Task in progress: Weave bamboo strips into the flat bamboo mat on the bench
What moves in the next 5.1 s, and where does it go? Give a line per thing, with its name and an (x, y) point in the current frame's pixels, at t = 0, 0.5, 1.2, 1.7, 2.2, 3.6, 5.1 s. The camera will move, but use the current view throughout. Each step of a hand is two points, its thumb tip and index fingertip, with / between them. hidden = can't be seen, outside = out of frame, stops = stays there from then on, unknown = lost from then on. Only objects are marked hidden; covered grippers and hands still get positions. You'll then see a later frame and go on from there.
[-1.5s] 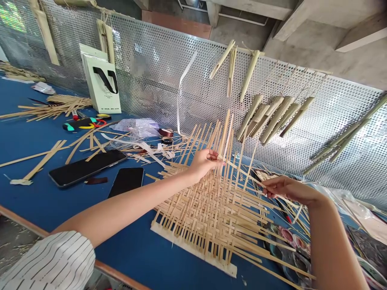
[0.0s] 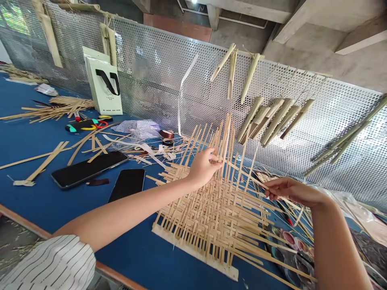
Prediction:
left hand: (224, 163)/(218, 149) (220, 167)/(218, 151) (219, 167)/(216, 151) (217, 170)/(217, 152) (221, 171)/(215, 157) (220, 168)/(220, 163) (226, 167)/(222, 164)

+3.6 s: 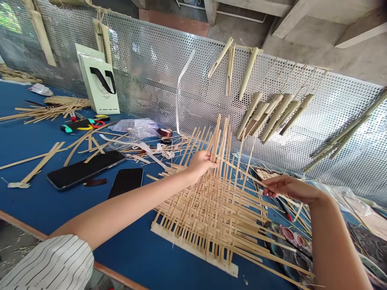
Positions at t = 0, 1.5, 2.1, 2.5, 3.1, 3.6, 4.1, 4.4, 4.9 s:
left hand: (219, 166)/(218, 160) (224, 165)/(221, 161) (225, 165)/(221, 161) (227, 165)/(223, 160) (230, 167)/(224, 162) stops

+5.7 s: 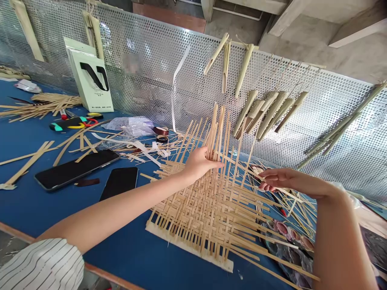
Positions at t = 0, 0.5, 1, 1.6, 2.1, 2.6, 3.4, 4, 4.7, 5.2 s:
thin bamboo strip: (248, 172) (248, 172) (243, 167) (237, 161) (234, 160) (231, 160) (229, 163) (229, 162) (230, 159) (231, 158)
left hand: (226, 166)/(218, 159) (225, 165)/(218, 159) (224, 166)/(217, 160) (218, 161)/(218, 159) (219, 160)/(217, 157) (218, 159)/(216, 158) (216, 159)/(214, 160) (218, 164)/(215, 157) stops
right hand: (269, 182)/(255, 178) (268, 182)/(257, 181) (260, 178)/(256, 183) (251, 172)/(247, 175) (250, 171)/(246, 173) (246, 170)/(241, 172) (244, 173)/(240, 175) (245, 174)/(240, 175) (244, 171)/(242, 173) (245, 166)/(243, 166)

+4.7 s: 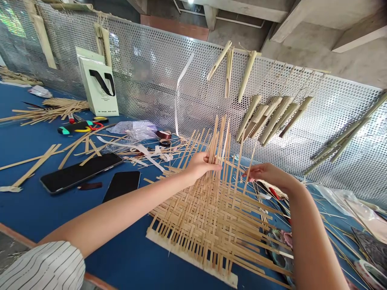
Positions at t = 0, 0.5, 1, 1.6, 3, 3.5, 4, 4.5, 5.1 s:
right hand: (249, 177)/(247, 179) (249, 173)/(248, 173) (249, 172)/(247, 170) (250, 164)/(243, 165) (247, 173)/(242, 169) (247, 173)/(242, 169) (246, 172)/(242, 170) (246, 171)/(242, 170) (245, 172)/(241, 174)

